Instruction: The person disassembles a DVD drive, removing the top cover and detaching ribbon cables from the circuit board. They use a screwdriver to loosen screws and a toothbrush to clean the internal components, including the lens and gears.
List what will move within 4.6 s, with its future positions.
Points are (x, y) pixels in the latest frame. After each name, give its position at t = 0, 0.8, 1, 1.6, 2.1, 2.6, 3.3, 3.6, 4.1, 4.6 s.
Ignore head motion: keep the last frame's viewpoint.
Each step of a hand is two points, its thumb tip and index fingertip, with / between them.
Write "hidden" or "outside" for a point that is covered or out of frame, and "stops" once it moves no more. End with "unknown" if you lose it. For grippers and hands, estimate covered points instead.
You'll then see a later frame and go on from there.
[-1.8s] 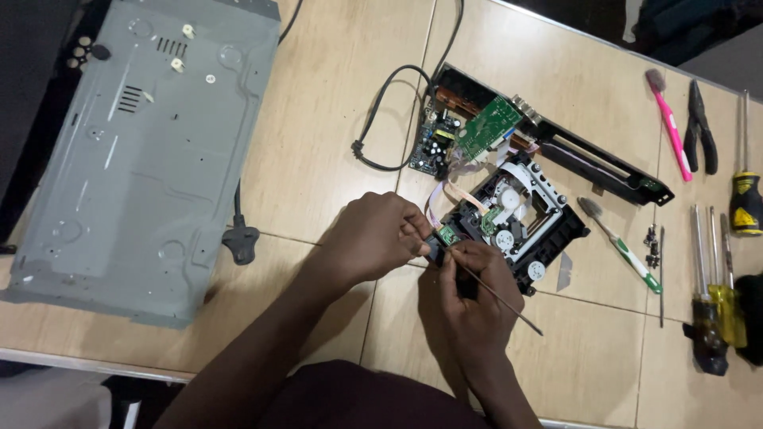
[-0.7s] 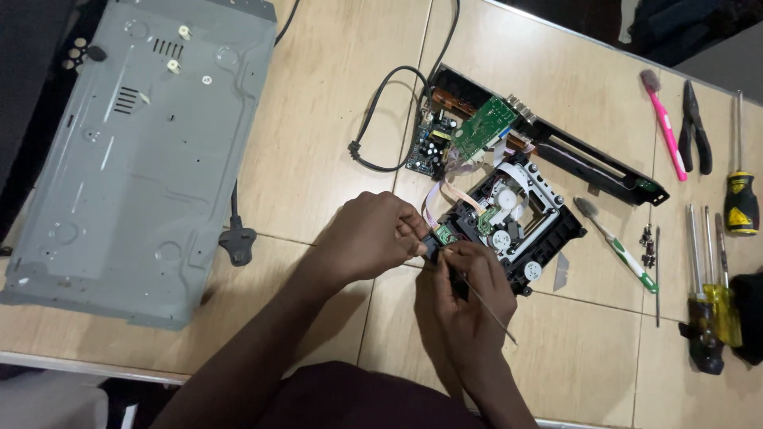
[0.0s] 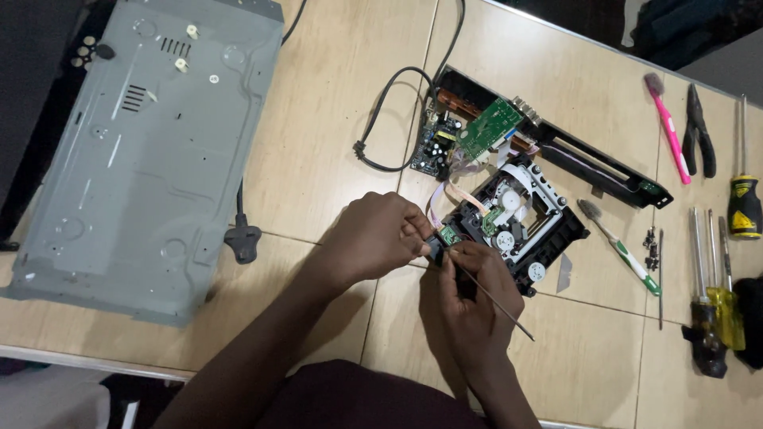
thin metal rod tool: (490, 296) (490, 294) (487, 295) (484, 297) (484, 298) (488, 299) (481, 299) (484, 302) (485, 317) (568, 402)
left hand: (424, 253)/(427, 244) (421, 250)/(428, 245) (425, 252)/(428, 246) (417, 246)/(427, 246) (420, 249)/(426, 247) (423, 253)/(426, 247) (420, 251)/(427, 245) (421, 251)/(426, 246) (429, 252)/(429, 244) (435, 253)/(438, 227)
right hand: (449, 256)/(454, 257) (450, 256)/(452, 260) (450, 255)/(452, 257) (450, 258)/(454, 260) (449, 258)/(452, 262) (450, 257)/(452, 259) (447, 260)/(448, 260) (448, 259)/(450, 261) (446, 265)/(453, 267) (526, 335)/(533, 338)

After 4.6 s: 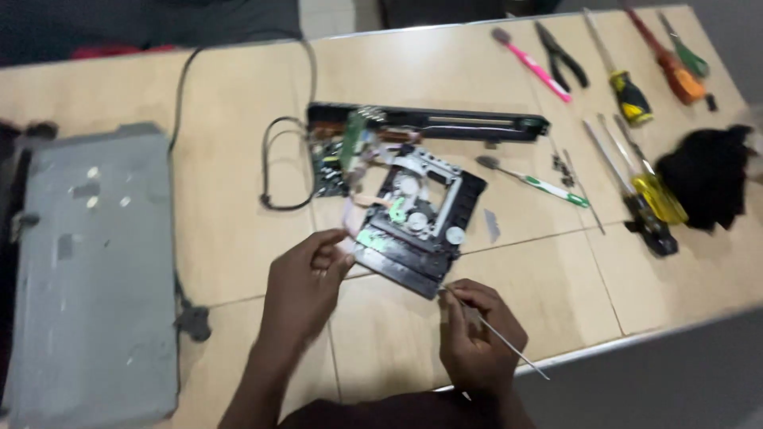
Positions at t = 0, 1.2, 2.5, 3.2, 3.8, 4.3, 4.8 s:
thin metal rod tool: (496, 334) (559, 256) hidden (506, 209) stops
green circuit board with AV jacks: (356, 138) (356, 138) (362, 132) (359, 138) (362, 139) (362, 139) (373, 144)
left hand: (350, 258)/(348, 235) (443, 287)/(439, 283) (391, 166)/(332, 93) (356, 158)/(339, 107) (368, 139)/(359, 103) (374, 159)/(332, 103) (365, 180)/(334, 125)
right hand: (449, 292)/(456, 293) (512, 264)/(520, 264) (416, 177)/(425, 160) (379, 144)/(389, 115) (380, 135)/(388, 116) (384, 143)/(393, 119) (392, 155)/(398, 129)

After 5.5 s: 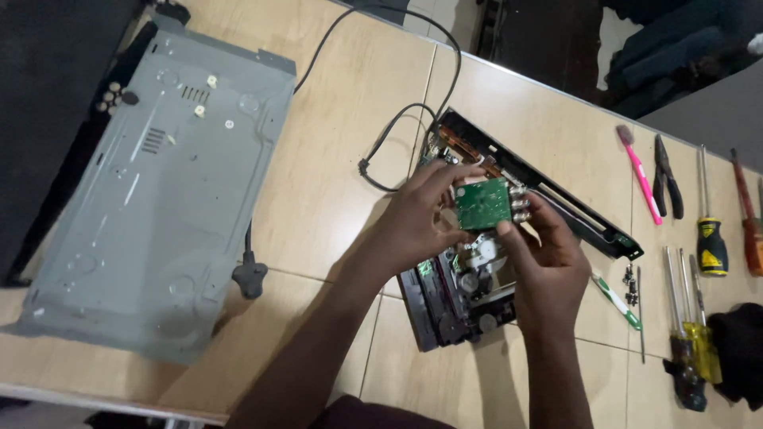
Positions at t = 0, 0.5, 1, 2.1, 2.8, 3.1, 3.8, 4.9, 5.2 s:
green circuit board with AV jacks: (484, 204) (487, 220) (498, 218) (492, 233) (499, 218) (493, 218) (509, 206) (500, 170) (502, 165)
left hand: (473, 243)/(484, 171) (486, 245)/(483, 201) (518, 244)/(503, 192) (394, 196)/(416, 177) (490, 230)/(492, 181) (490, 248)/(497, 179) (493, 233)/(490, 177) (481, 192)/(489, 159) (498, 185)/(513, 157)
right hand: (493, 229)/(525, 196) (498, 243)/(520, 212) (505, 242)/(518, 209) (513, 248)/(539, 215) (516, 245)/(541, 212) (498, 242)/(526, 213) (527, 227)/(560, 171) (510, 174)/(524, 150) (507, 167)/(524, 147)

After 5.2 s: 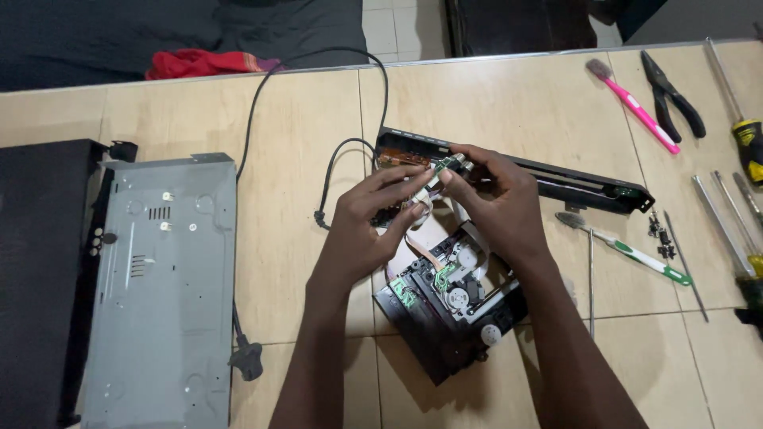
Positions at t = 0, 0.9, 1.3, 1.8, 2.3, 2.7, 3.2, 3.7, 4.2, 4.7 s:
thin metal rod tool: (591, 287) (591, 287) (579, 291) (578, 278) (485, 236) (484, 232) (484, 227) (551, 269) (572, 318) (533, 271)
left hand: (427, 206)/(432, 172) (420, 207)/(421, 178) (413, 211)/(412, 182) (405, 206)/(411, 177) (407, 201)/(409, 179) (403, 198)/(407, 174) (407, 199)/(408, 177) (415, 209)/(407, 175) (412, 246)/(407, 250) (430, 253)/(418, 253)
right hand: (442, 176)/(457, 146) (623, 321)/(627, 310) (600, 325)/(597, 320) (513, 252)/(513, 250) (431, 208)/(432, 200) (428, 205)/(427, 200) (426, 202)/(426, 196) (498, 243)/(490, 236) (523, 279)/(518, 275) (482, 262)/(477, 257)

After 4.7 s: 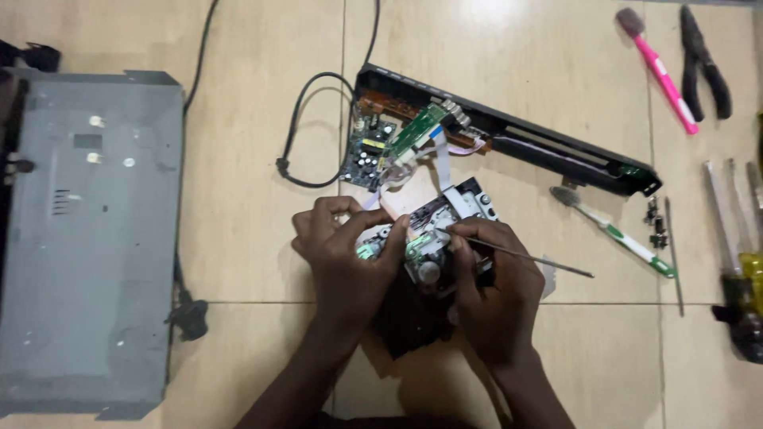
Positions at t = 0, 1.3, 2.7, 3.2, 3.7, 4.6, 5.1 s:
thin metal rod tool: (517, 254) (548, 223) (476, 207) (468, 185) (471, 180) (465, 180) (471, 183)
left hand: (405, 221)/(392, 219) (381, 210)/(376, 221) (366, 240)/(364, 233) (412, 275)/(392, 243) (411, 268)/(386, 226) (417, 268)/(385, 225) (401, 252)/(389, 214)
right hand: (462, 238)/(457, 231) (500, 210)/(493, 207) (421, 228)/(427, 230) (419, 223)/(423, 229) (418, 220)/(419, 225) stops

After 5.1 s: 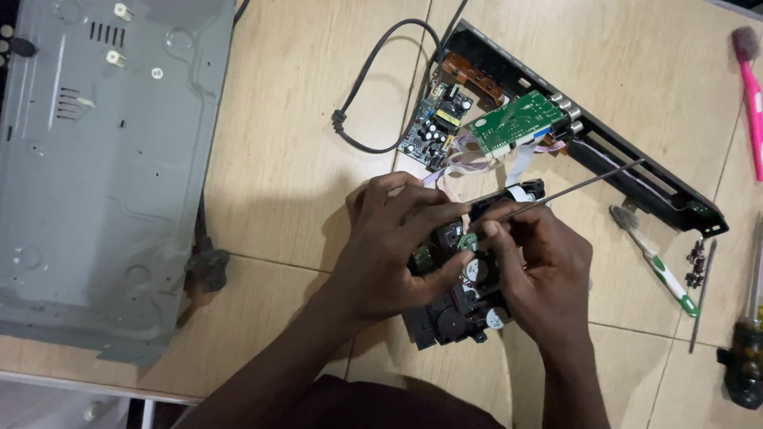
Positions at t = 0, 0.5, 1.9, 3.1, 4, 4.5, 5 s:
thin metal rod tool: (558, 194) (554, 197) (578, 301) stops
green and white toothbrush: (656, 261) (656, 261) (656, 261) (583, 221) (547, 199) stops
black DVD drive mechanism: (473, 266) (474, 263) (492, 275) stops
left hand: (468, 253)/(466, 210) (461, 248)/(469, 204) (457, 258)/(476, 218) (466, 237)/(481, 210) (456, 229)/(477, 201) stops
right hand: (492, 221)/(489, 225) (489, 223)/(486, 222) (676, 324)/(649, 329) (635, 234)/(636, 223) (592, 166)/(597, 195) (594, 167)/(596, 177) (597, 163)/(584, 173)

